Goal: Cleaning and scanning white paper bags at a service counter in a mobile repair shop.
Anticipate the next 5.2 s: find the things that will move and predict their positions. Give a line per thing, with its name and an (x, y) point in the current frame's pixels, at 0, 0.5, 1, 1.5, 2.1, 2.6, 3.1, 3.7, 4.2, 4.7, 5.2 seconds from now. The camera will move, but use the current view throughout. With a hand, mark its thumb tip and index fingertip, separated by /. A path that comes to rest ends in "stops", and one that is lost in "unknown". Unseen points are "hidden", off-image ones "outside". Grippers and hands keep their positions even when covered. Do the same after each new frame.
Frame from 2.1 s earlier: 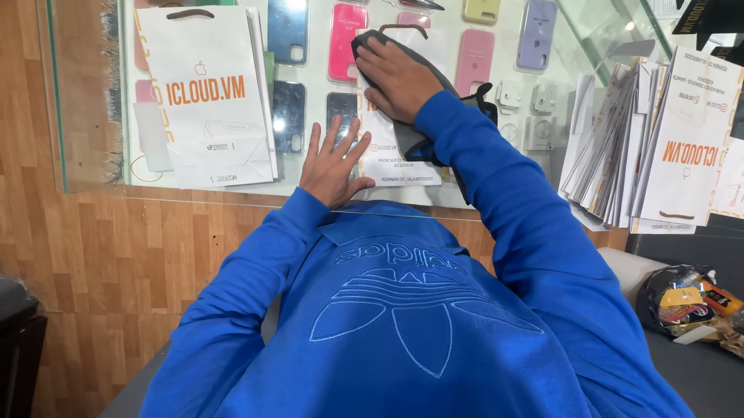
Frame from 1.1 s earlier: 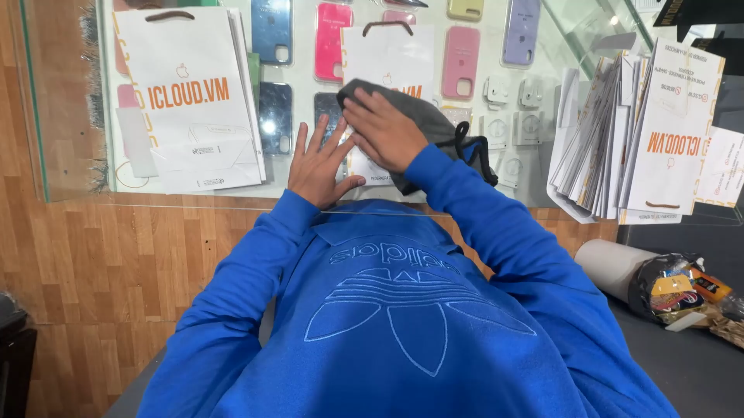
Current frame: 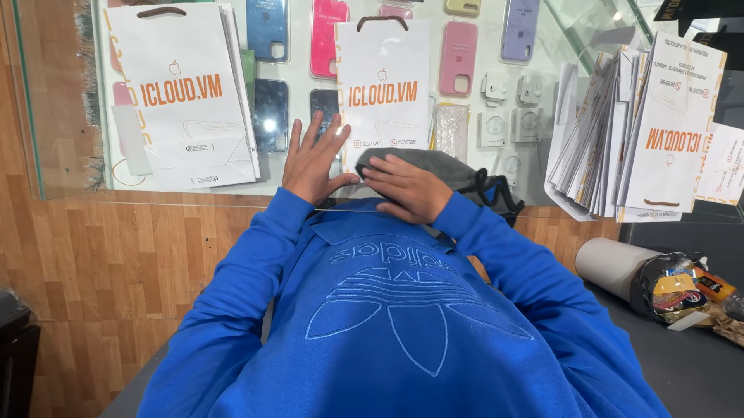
gray and blue cleaning cloth: (432, 172) (477, 170) (479, 173) (477, 171) (472, 169) (474, 173) (424, 182) (418, 162) (418, 150) (410, 151) (404, 155)
white ICLOUD.VM paper bag: (384, 100) (383, 100) (389, 104) (380, 134) (369, 116) (383, 117) (388, 98) (389, 101) (389, 104) (394, 104) (397, 103)
left hand: (361, 179)/(348, 126) (359, 176)/(353, 133) (411, 217)/(423, 164) (370, 205)/(382, 192) (327, 164)/(284, 145) (350, 189)/(348, 165) (356, 170)/(354, 159) (357, 173)/(356, 159) (358, 174)/(356, 160) (364, 178)/(353, 158) (363, 166)/(359, 137)
right hand: (377, 205)/(367, 179) (418, 171)/(430, 134) (444, 154)/(442, 132) (442, 154)/(441, 135) (434, 160)/(440, 133) (454, 164)/(452, 141) (378, 180)/(362, 168) (385, 160)/(371, 142) (400, 118)/(385, 89) (377, 137)/(356, 116) (356, 163)/(341, 143)

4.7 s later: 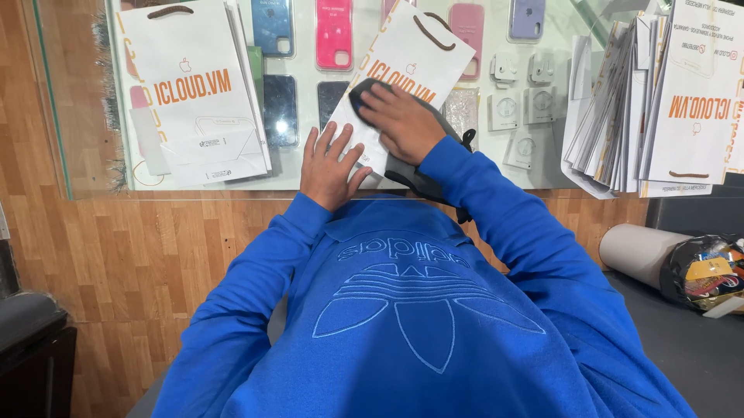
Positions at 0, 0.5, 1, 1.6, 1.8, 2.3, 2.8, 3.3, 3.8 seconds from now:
gray and blue cleaning cloth: (416, 137) (410, 142) (432, 111) (421, 89) (422, 102) (452, 117) (451, 137) (418, 151) (438, 169)
left hand: (371, 167)/(359, 148) (369, 155)/(364, 127) (373, 156)/(369, 120) (373, 157)/(369, 121) (372, 156)/(369, 120) (372, 156)/(369, 120) (373, 154)/(348, 110) (369, 163)/(338, 104) (369, 161)/(350, 120)
right hand: (382, 125)/(360, 105) (362, 153)/(346, 132) (396, 79)/(388, 62) (387, 45)/(384, 25) (374, 97)/(364, 74) (410, 102)/(394, 88) (439, 96)/(425, 88) (346, 157)/(340, 134) (393, 171)/(383, 163)

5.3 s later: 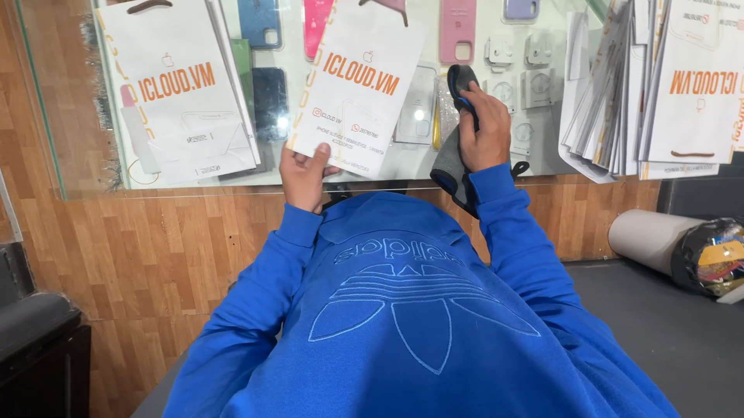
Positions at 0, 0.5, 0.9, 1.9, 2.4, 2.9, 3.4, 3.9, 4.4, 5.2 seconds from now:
gray and blue cleaning cloth: (458, 139) (410, 153) (378, 136) (436, 109) (431, 145) (428, 145) (427, 147) (433, 150) stops
white ICLOUD.VM paper bag: (357, 84) (360, 88) (365, 87) (362, 84) (363, 83) (360, 82) (214, 58) (186, 96) (191, 91) (181, 79)
left hand: (327, 146)/(304, 131) (352, 176)/(342, 157) (358, 179)/(351, 165) (355, 174)/(350, 162) (336, 134)/(309, 107) (316, 119)/(303, 103) (159, 132)/(125, 119) (161, 147)/(142, 141) (209, 128)/(156, 111) (256, 114)/(226, 82)
right hand: (464, 110)/(459, 93) (388, 135)/(372, 126) (352, 84)/(343, 83) (435, 58)/(422, 39) (407, 134)/(421, 108) (401, 136)/(415, 108) (408, 127)/(415, 107) (409, 126)/(417, 107) (412, 125)/(419, 106) (418, 123)/(422, 105)

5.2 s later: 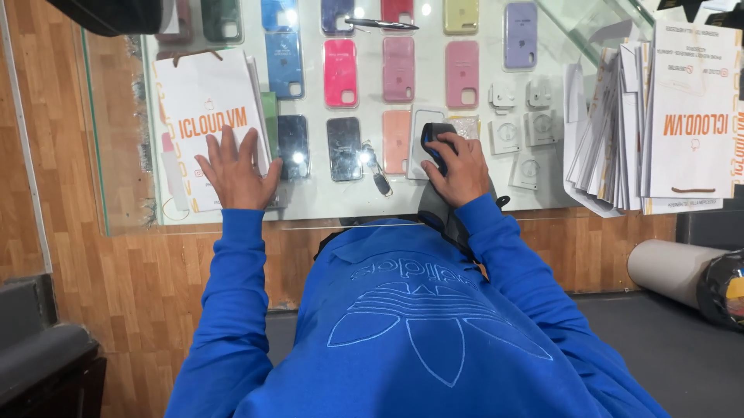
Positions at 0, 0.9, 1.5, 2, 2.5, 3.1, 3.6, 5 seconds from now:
gray and blue cleaning cloth: (442, 186) (437, 191) (432, 183) (435, 192) (432, 188) (442, 182) (469, 186) (473, 183)
black and silver pen: (381, 24) (370, 37) (48, 266) (227, 231) hidden hidden hidden hidden
left hand: (279, 157)/(254, 130) (352, 47)/(354, 44) (96, 264)/(84, 264) (236, 237)/(230, 234) (214, 211)/(210, 209) (133, 250)/(133, 254) (423, 204)/(427, 174) (461, 211)/(467, 183)
right hand: (424, 162)/(428, 146) (424, 161)/(426, 148) (413, 162)/(416, 148) (411, 164)/(417, 150) (413, 161)/(420, 148) (422, 158)/(425, 144) (532, 165)/(541, 151) (702, 149)/(709, 145)

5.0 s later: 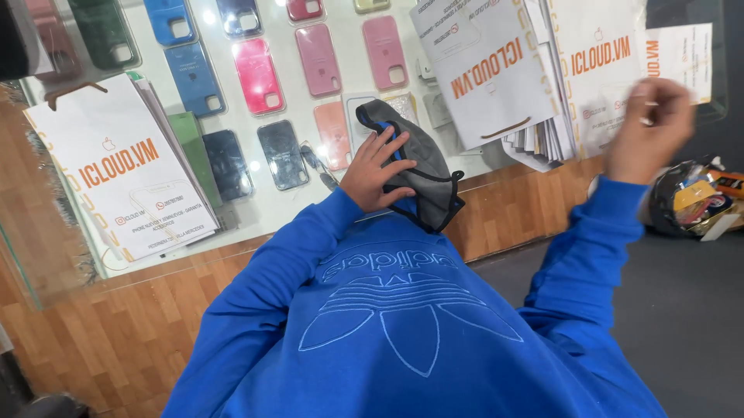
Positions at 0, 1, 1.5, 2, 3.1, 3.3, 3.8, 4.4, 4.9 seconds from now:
gray and blue cleaning cloth: (416, 165) (399, 172) (383, 199) (381, 175) (366, 176) (367, 175) (359, 189) (350, 196) (335, 199)
white ICLOUD.VM paper bag: (484, 58) (437, 62) (295, 135) (300, 137) (312, 107) stops
left hand: (414, 194)/(413, 163) (403, 190)/(401, 170) (241, 167)/(275, 144) (280, 167)/(265, 152) (310, 182)/(301, 155) (311, 185)/(299, 154) (313, 188)/(289, 148) (313, 186)/(296, 152) (311, 187)/(288, 146)
right hand: (621, 88)/(627, 82) (483, 57)/(489, 61) (359, 130)/(342, 142) (365, 131)/(364, 114) (365, 163)/(343, 151) (350, 171)/(329, 159) (351, 177)/(337, 165) (349, 185)/(333, 173) (317, 194)/(294, 184)

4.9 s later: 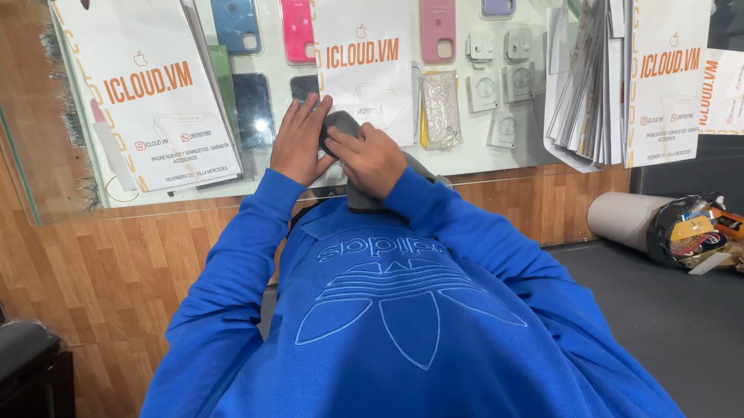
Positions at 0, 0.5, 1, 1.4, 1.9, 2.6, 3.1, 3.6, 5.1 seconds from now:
gray and blue cleaning cloth: (367, 165) (412, 153) (420, 160) (407, 154) (384, 150) (378, 129) (351, 107) (421, 110) (444, 124)
white ICLOUD.VM paper bag: (363, 63) (365, 64) (364, 74) (363, 78) (359, 75) (359, 78) (366, 78) (362, 76) (348, 77)
left hand: (343, 149)/(329, 101) (349, 150)/(343, 115) (346, 158)/(345, 135) (368, 161)/(371, 142) (361, 163)/(366, 142) (361, 163)/(359, 152) (360, 166)/(361, 153) (362, 165)/(364, 143) (323, 137)/(259, 109)
right hand: (350, 156)/(328, 142) (401, 147)/(390, 120) (419, 136)/(406, 114) (389, 123)/(376, 109) (377, 113)/(369, 97) (368, 75)/(357, 64) (325, 64)/(313, 46) (433, 42)/(421, 21) (467, 91)/(472, 47)

